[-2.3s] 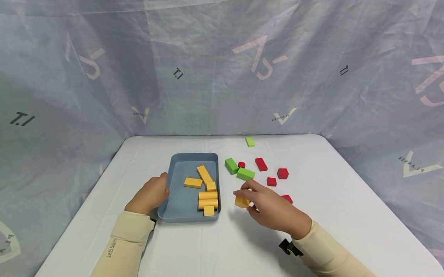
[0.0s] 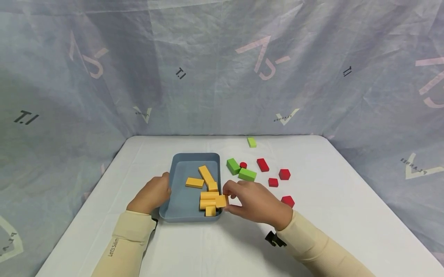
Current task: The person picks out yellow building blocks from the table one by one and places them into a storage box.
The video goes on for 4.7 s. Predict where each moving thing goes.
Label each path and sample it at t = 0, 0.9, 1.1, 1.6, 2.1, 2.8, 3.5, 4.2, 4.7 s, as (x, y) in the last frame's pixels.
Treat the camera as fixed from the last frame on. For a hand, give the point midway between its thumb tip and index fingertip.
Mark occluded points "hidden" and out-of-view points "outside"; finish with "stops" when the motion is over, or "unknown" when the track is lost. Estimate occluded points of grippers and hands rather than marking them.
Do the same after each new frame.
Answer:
yellow building block cube: (221, 202) (215, 204) (212, 202) (210, 202) (205, 202) (199, 202) (195, 201) stops
right hand: (225, 204) (218, 207) (217, 209) (215, 211) (211, 210) (203, 205) (196, 204) stops

